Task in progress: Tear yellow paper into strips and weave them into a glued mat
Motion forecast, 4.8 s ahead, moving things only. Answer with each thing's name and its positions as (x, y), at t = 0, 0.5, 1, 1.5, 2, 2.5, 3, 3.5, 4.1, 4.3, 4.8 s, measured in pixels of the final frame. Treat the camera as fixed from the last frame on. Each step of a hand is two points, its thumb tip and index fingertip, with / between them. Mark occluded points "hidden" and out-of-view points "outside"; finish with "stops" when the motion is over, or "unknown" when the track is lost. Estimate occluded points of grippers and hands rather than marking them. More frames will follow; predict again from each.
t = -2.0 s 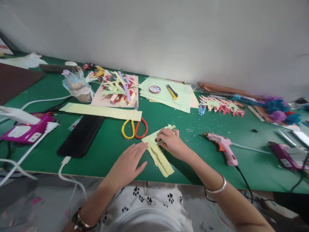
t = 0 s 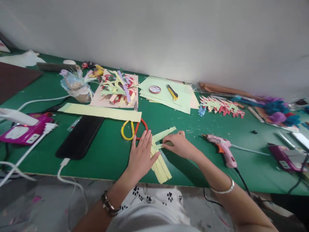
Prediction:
left hand: (159, 151)/(154, 135) (157, 153)/(156, 137) (158, 154)/(157, 137) (149, 151)/(147, 137) (148, 152)/(146, 139) (150, 148)/(150, 138) (155, 153)/(154, 158) (153, 150)/(150, 161) (152, 152)/(152, 160) (152, 153)/(152, 163) (150, 151)/(151, 159)
right hand: (162, 144)/(165, 148) (165, 146)/(164, 149) (161, 142)/(163, 145) (161, 142)/(164, 145) (164, 144)/(165, 146) (167, 147)/(168, 151) (165, 147)/(166, 152) (164, 146)/(164, 150) (161, 151)/(165, 158) (162, 149)/(164, 156) (163, 148)/(165, 156)

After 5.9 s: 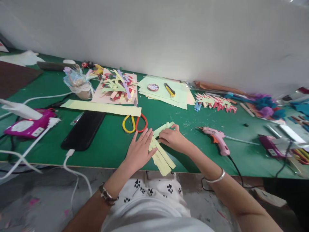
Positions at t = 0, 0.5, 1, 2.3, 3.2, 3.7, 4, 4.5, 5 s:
left hand: (157, 148)/(154, 133) (157, 148)/(154, 133) (154, 161)/(156, 142) (152, 169)/(156, 144) (152, 153)/(152, 140) (150, 139)/(148, 141) (147, 141)/(150, 141) (149, 144)/(152, 143) (146, 139)/(150, 144)
right hand: (159, 138)/(162, 141) (157, 136)/(160, 139) (156, 138)/(160, 138) (173, 131)/(168, 127) (173, 127)/(171, 125) (164, 133)/(157, 129) (165, 142)/(162, 138) (164, 135)/(162, 135) (155, 143)/(153, 134)

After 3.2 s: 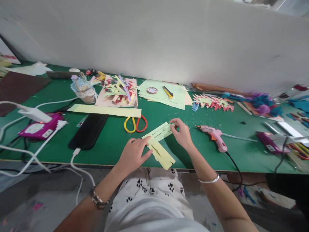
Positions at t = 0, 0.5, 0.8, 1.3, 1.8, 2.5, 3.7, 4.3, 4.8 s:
left hand: (151, 149)/(152, 138) (149, 137)/(148, 140) (147, 139)/(150, 139) (149, 141)/(152, 141) (146, 137)/(150, 142) (149, 144)/(151, 138) (147, 143)/(148, 143) (147, 141)/(149, 141) (147, 140)/(150, 142)
right hand: (171, 125)/(169, 124) (161, 130)/(155, 126) (164, 140)/(161, 137) (163, 133)/(161, 133) (154, 140)/(152, 132) (160, 148)/(153, 138) (175, 134)/(175, 128) (158, 170)/(153, 153) (157, 146)/(157, 149)

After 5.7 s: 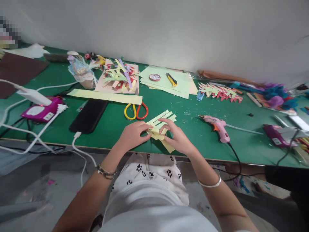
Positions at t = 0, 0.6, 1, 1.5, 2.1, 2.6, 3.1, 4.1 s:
left hand: (151, 133)/(152, 129) (153, 134)/(153, 133) (150, 130)/(151, 132) (151, 128)/(149, 132) (149, 128)/(146, 134) (148, 128)/(145, 133) stops
right hand: (162, 135)/(157, 122) (165, 139)/(161, 127) (164, 143)/(161, 133) (155, 143)/(152, 133) (153, 145)/(150, 135) (155, 145)/(151, 136) stops

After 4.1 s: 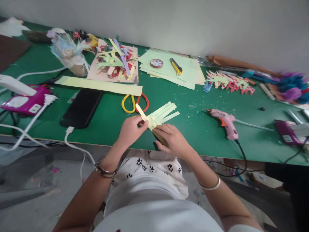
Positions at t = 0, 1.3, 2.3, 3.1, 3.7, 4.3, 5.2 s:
woven yellow paper strip mat: (156, 119) (158, 127) (160, 125) (156, 124) (156, 121) (155, 121) (157, 123)
left hand: (147, 122)/(145, 127) (153, 131)/(152, 120) (147, 125)/(150, 131) (148, 125)/(144, 128) (149, 120)/(148, 127) (147, 120)/(147, 127) (155, 126)/(150, 111)
right hand: (156, 142)/(152, 132) (167, 117)/(167, 119) (165, 120)/(164, 123) (161, 120)/(163, 124) (160, 118)/(161, 121) (160, 119)/(164, 125) (160, 117)/(161, 121)

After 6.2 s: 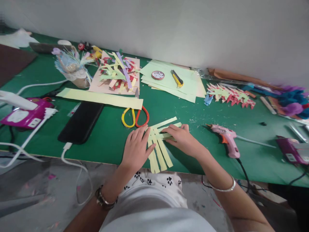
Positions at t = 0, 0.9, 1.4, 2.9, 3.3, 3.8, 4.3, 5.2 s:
woven yellow paper strip mat: (157, 140) (157, 139) (156, 138) (157, 136) (157, 135) (157, 135) (157, 134) (160, 134)
left hand: (155, 143)/(152, 129) (154, 143)/(151, 130) (144, 154)/(149, 138) (144, 158)/(149, 141) (145, 159)/(149, 143) (145, 161)/(150, 144) (149, 169)/(152, 143) (158, 156)/(156, 136)
right hand: (166, 138)/(162, 133) (168, 132)/(164, 129) (168, 128)/(162, 130) (165, 128)/(165, 129) (161, 123)/(162, 127) (160, 123)/(162, 122) stops

